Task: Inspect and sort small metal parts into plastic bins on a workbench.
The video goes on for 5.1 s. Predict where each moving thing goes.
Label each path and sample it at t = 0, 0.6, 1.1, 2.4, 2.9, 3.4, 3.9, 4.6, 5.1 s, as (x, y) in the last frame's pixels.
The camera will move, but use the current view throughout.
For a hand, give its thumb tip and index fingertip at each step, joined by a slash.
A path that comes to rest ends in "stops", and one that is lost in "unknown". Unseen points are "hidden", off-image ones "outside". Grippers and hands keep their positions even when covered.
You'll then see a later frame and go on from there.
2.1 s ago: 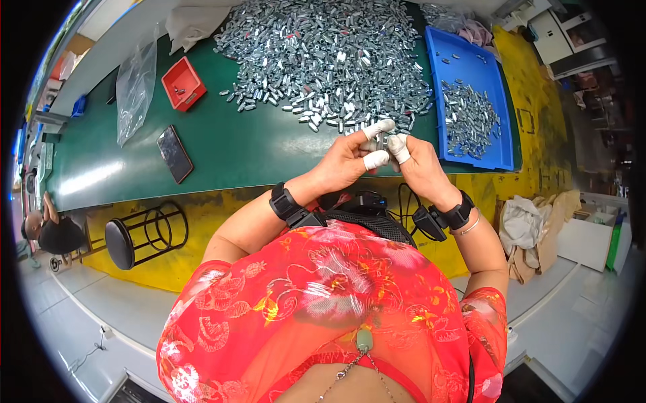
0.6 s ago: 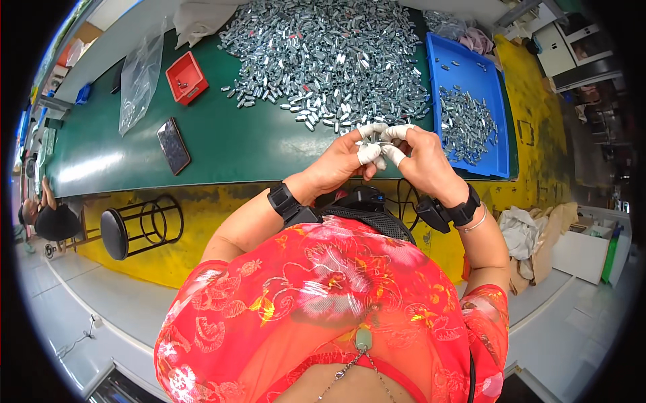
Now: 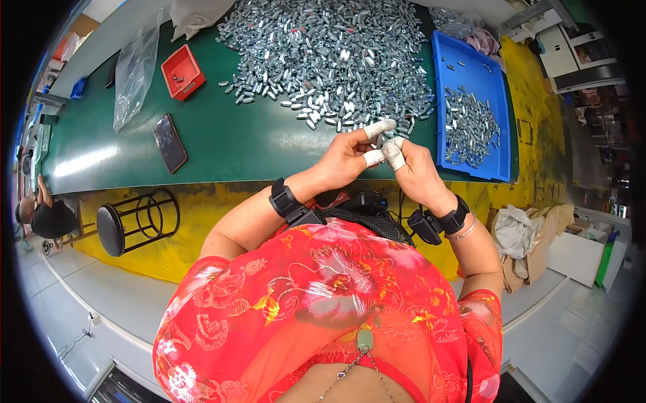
round metal ring gauge: (381, 142) (412, 157) (394, 162) (355, 151) (372, 158) (398, 163) (416, 159) (357, 133) (359, 145)
small silver hex fitting: (387, 139) (425, 159) hidden hidden hidden hidden hidden hidden hidden
small silver hex fitting: hidden hidden hidden (393, 153) (380, 155) (403, 165) (423, 159) hidden hidden
left hand: (384, 154)/(391, 122) (414, 163)/(417, 144) (400, 174)/(403, 142) (369, 154)/(363, 137) (368, 156)/(380, 155) (405, 174)/(406, 149) (422, 171)/(422, 144) (364, 132)/(366, 129) (365, 144)/(369, 147)
right hand: (387, 149)/(389, 152) (429, 163)/(424, 150) (412, 162)/(409, 165) (400, 156)/(401, 148) (388, 159)/(386, 150) (411, 168)/(408, 162) (429, 155)/(425, 152) (439, 142)/(442, 135) (391, 143)/(392, 136)

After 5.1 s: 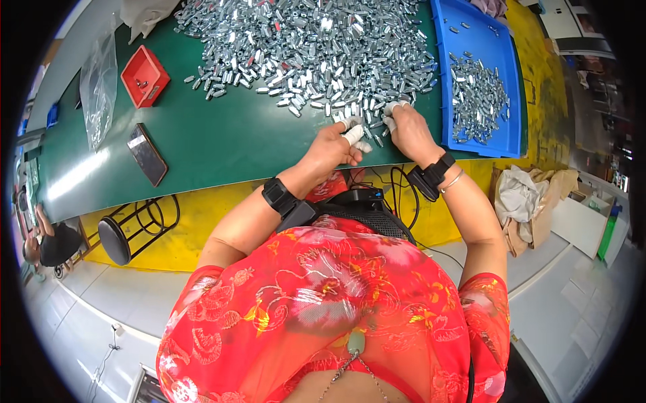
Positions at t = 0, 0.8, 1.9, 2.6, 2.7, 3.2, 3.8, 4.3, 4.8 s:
round metal ring gauge: (353, 128) (420, 151) (319, 148) (337, 167) (349, 168) (406, 158) (385, 143) (361, 110) (503, 324)
small silver hex fitting: (386, 117) (427, 154) (324, 146) (346, 165) (357, 167) (413, 160) hidden hidden hidden
left hand: (360, 128)/(364, 127) (426, 155)/(429, 144) (323, 161)/(327, 130) (343, 179)/(345, 148) (355, 180)/(356, 149) (411, 167)/(413, 140) (388, 132)/(394, 139) (355, 107)/(360, 81) (371, 197)/(436, 136)
right hand: (390, 120)/(390, 112) (435, 154)/(434, 143) (323, 148)/(322, 145) (343, 161)/(353, 173) (355, 161)/(364, 174) (416, 160)/(415, 159) (473, 136)/(476, 127) (491, 165)/(494, 152) (481, 174)/(480, 164)

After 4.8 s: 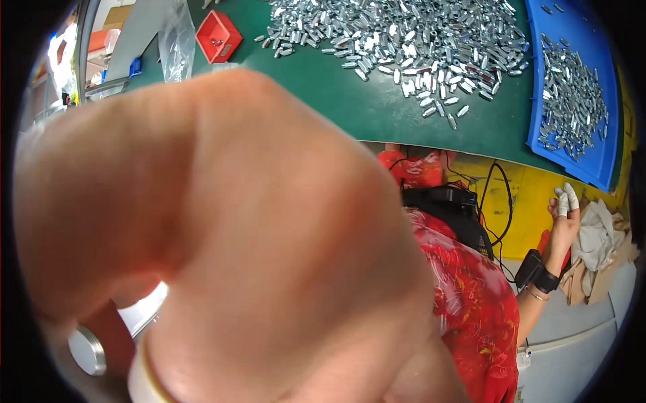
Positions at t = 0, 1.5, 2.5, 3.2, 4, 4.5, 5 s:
round metal ring gauge: (88, 351) (313, 29) (402, 14) (460, 40) (414, 106) (430, 125) (423, 107)
small silver hex fitting: hidden hidden hidden hidden (458, 113) (436, 132) (430, 112)
left hand: (228, 170)/(199, 80) (291, 34)/(331, 10) (383, 1)/(415, 3) (446, 23)/(473, 23) (416, 116)/(423, 87) (427, 133)/(445, 109) (429, 127)/(443, 85)

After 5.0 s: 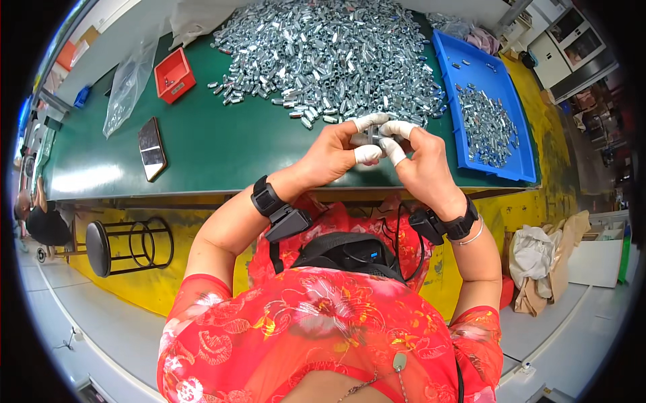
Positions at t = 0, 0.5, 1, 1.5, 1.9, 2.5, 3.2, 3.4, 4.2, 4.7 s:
round metal ring gauge: (369, 137) (363, 116) (364, 125) (345, 94) (358, 113) (360, 119) (352, 119) (358, 131) (356, 117) (355, 119)
small silver hex fitting: (378, 138) (368, 116) (370, 127) hidden hidden hidden hidden hidden hidden hidden
small silver hex fitting: hidden hidden hidden hidden (395, 124) (368, 118) (359, 120) hidden hidden hidden
left hand: (379, 150)/(384, 118) (366, 129)/(376, 107) (365, 136)/(373, 106) (350, 102)/(361, 90) (361, 111)/(373, 107) (352, 104)/(378, 118) (359, 133)/(368, 108) (362, 137)/(371, 111) (358, 119)/(368, 111) (357, 121)/(366, 112)
right hand: (389, 143)/(386, 130) (378, 116)/(377, 111) (371, 117)/(368, 121) (465, 120)/(467, 115) (399, 125)/(396, 114) (376, 119)/(375, 109) (369, 119)/(371, 119) (366, 125)/(367, 127) (395, 169)/(403, 151) (391, 154)/(396, 145)

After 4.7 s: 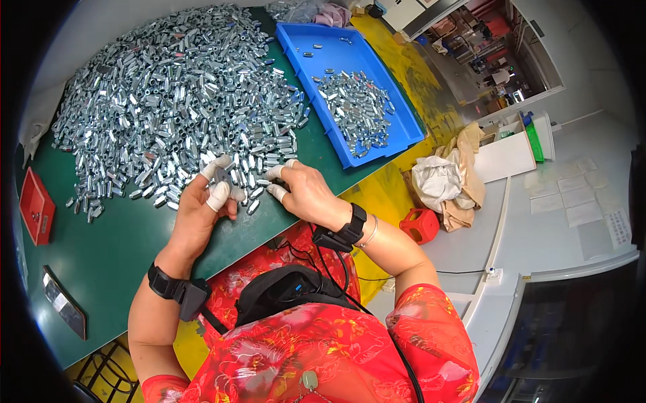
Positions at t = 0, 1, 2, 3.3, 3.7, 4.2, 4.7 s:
round metal ring gauge: (221, 178) (223, 190) (230, 187) (227, 188) (229, 186) (231, 192) (215, 169)
small silver hex fitting: (263, 182) (235, 180) (242, 187) (234, 185) (234, 188) hidden hidden
left hand: (225, 183)/(229, 160) (226, 195)/(230, 174) (235, 199)/(245, 169) (242, 204)/(234, 162) (232, 201)/(243, 168) (242, 203)/(244, 168) (220, 171)/(224, 151)
right hand: (273, 189)/(273, 177) (245, 187)/(232, 168) (249, 194)/(245, 183) (241, 182)/(245, 179) (238, 194)/(241, 189) (244, 186)/(243, 189) (322, 132)/(324, 123)

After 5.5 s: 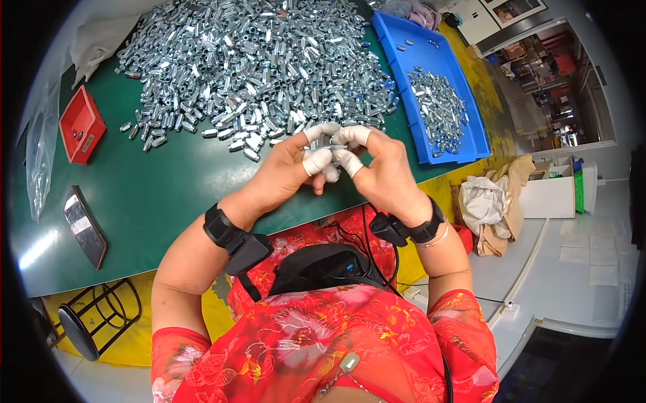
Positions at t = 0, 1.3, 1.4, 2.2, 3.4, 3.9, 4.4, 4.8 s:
round metal ring gauge: (321, 144) (326, 146) (325, 149) (328, 149) (312, 127) (327, 152) (328, 145) (328, 146)
left hand: (328, 147)/(340, 135) (318, 133)/(340, 143) (318, 131)/(342, 145) (336, 165)/(340, 129) (315, 126)/(320, 111) (323, 139)/(339, 141) (338, 160)/(342, 129) (337, 164)/(339, 130)
right hand: (346, 149)/(342, 136) (349, 137)/(347, 125) (344, 142)/(342, 130) (342, 146)/(344, 149) (426, 107)/(434, 101) (348, 147)/(347, 134) (347, 148)/(345, 144) (344, 143)/(343, 142)

